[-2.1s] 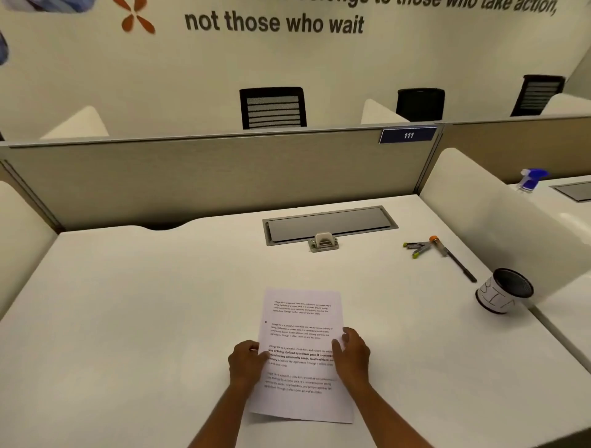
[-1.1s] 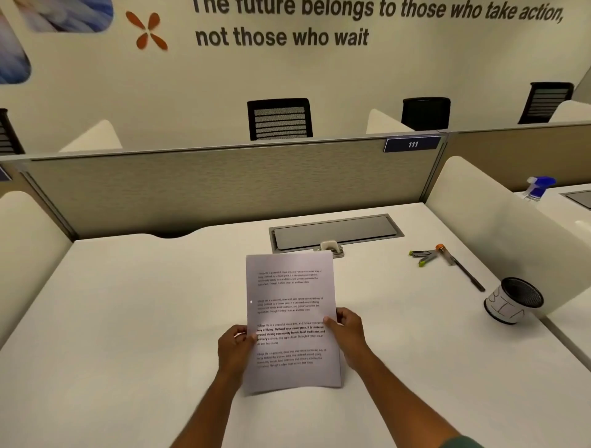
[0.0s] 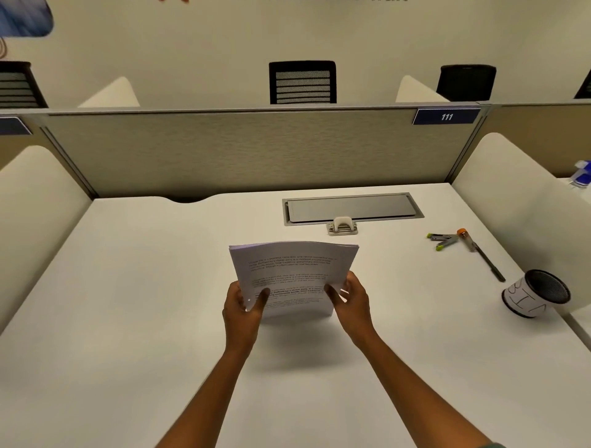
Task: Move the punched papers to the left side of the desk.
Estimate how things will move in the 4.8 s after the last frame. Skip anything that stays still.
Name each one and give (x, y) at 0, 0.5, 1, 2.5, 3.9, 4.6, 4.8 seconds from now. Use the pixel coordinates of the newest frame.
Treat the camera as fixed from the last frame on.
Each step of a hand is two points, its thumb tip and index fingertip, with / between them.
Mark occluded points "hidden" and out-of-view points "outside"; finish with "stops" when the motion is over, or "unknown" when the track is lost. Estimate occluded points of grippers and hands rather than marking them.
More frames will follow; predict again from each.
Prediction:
stack of punched printed papers: (295, 279) (295, 271) (297, 274) (298, 270) (297, 278) (283, 250) (267, 252)
left hand: (267, 290)/(255, 284) (259, 280)/(263, 279) (265, 287)/(259, 283) (260, 280)/(259, 274) (264, 284)/(258, 276) (244, 261)/(247, 259) (227, 261)/(229, 258)
right hand: (325, 285)/(333, 270) (333, 280)/(332, 279) (332, 287)/(334, 277) (333, 285)/(333, 277) (339, 290)/(337, 285) (329, 264)/(327, 262) (315, 261)/(313, 256)

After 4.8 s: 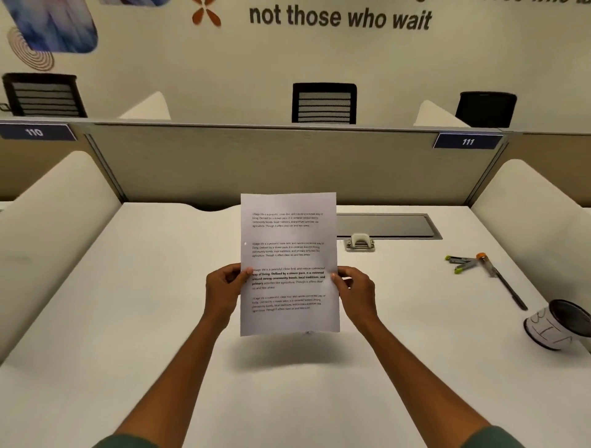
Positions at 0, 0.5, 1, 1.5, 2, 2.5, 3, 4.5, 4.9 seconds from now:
stack of punched printed papers: (289, 263) (281, 267) (289, 277) (287, 282) (292, 284) (286, 260) (282, 284) (162, 270) (151, 260)
left hand: (250, 269)/(252, 267) (239, 286)/(240, 283) (249, 298)/(251, 289) (251, 302)/(253, 295) (244, 310)/(248, 309) (250, 288)/(253, 286) (252, 312)/(252, 310) (103, 275)/(105, 271) (93, 268)/(93, 265)
right hand: (334, 275)/(333, 270) (324, 286)/(320, 281) (331, 299)/(324, 293) (329, 296)/(324, 293) (329, 306)/(323, 304) (335, 280)/(333, 273) (330, 296)/(329, 290) (176, 272)/(170, 268) (163, 263)/(162, 264)

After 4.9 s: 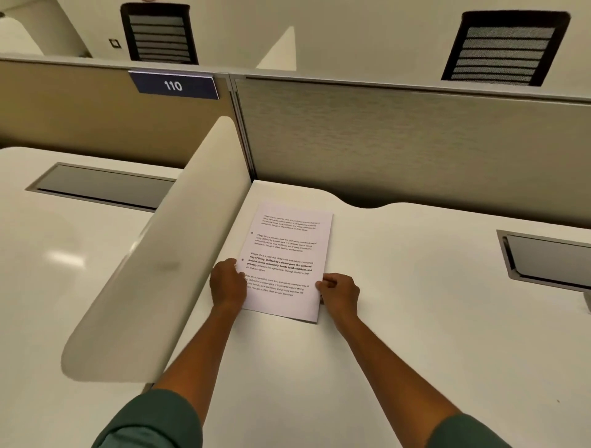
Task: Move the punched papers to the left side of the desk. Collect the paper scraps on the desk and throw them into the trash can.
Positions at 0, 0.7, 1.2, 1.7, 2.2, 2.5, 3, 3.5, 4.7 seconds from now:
stack of punched printed papers: (284, 260) (282, 251) (273, 245) stops
left hand: (237, 277)/(236, 270) (250, 257)/(234, 251) (327, 277)/(292, 236) (460, 331)/(415, 265) outside/(537, 306) outside/(564, 328) outside/(580, 330) outside/(583, 304) outside/(577, 386)
right hand: (319, 285)/(317, 285) (320, 269)/(336, 254) (360, 288)/(384, 248) (492, 333)/(528, 288) outside outside outside outside outside

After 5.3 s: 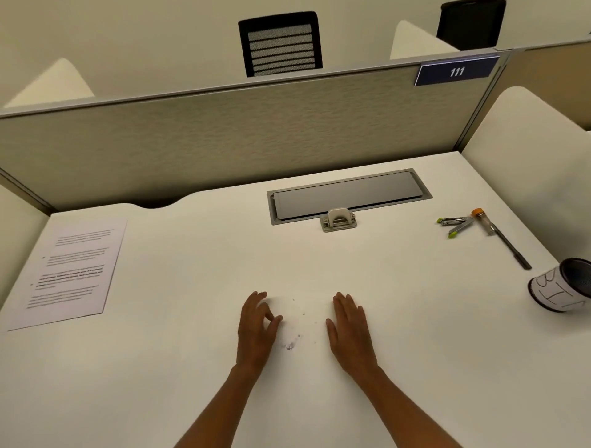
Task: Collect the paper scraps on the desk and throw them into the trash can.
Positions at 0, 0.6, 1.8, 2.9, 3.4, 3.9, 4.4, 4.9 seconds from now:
bunch of tiny paper scraps: (292, 344) (292, 344) (292, 344) (292, 344) (316, 332) (320, 331) (323, 329) (308, 340)
left hand: (277, 318)/(271, 321) (278, 363)/(258, 332) (312, 350)/(303, 318) (302, 334)/(285, 304) (240, 331)/(223, 307) (264, 334)/(251, 306) (281, 334)/(268, 306) (280, 334)/(268, 306)
right hand: (331, 320)/(338, 297) (279, 319)/(285, 292) (313, 344)/(319, 314) (343, 341)/(366, 309) (262, 390)/(284, 332) (321, 320)/(343, 290) (321, 342)/(332, 313) (306, 347)/(305, 342)

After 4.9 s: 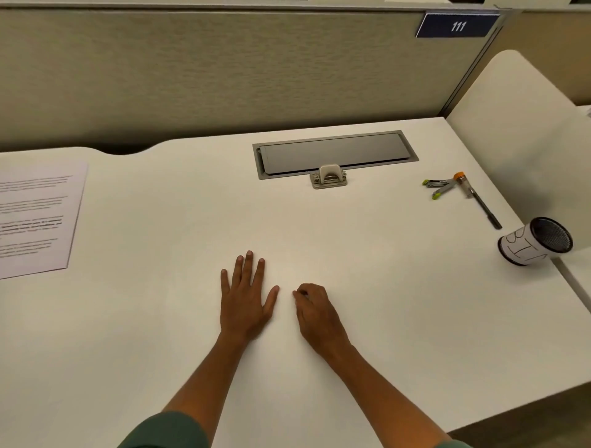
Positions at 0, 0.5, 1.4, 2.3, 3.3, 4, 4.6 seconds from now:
bunch of tiny paper scraps: (301, 292) (313, 295) (303, 294) (341, 268) (582, 223) (547, 234) hidden
left hand: (272, 287)/(258, 260) (273, 286)/(258, 261) (273, 287)/(258, 261) (311, 264)/(292, 233) (496, 241)/(483, 208) (510, 239)/(497, 206) (492, 235)/(478, 203)
right hand: (300, 298)/(298, 294) (329, 303)/(327, 288) (317, 304)/(305, 296) (340, 270)/(341, 264) (580, 223)/(585, 223) (569, 229)/(557, 223) (556, 219)/(558, 212)

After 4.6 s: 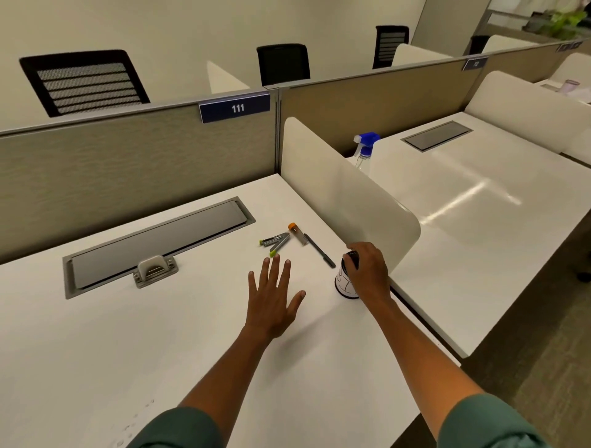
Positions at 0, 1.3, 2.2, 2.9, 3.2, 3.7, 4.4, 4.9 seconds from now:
bunch of tiny paper scraps: (131, 425) (131, 425) (129, 433) (133, 436) (130, 441) (121, 444) (125, 443) (160, 395)
left hand: (301, 290)/(285, 260) (27, 447)/(19, 407) outside/(21, 441) outside/(40, 430) outside/(40, 430) outside/(39, 431) outside/(38, 431) (72, 435)/(65, 394)
right hand: (348, 257)/(349, 249) (167, 392)/(194, 349) (123, 446)/(127, 407) outside/(114, 444) outside/(114, 441) outside outside (141, 416)/(143, 404)

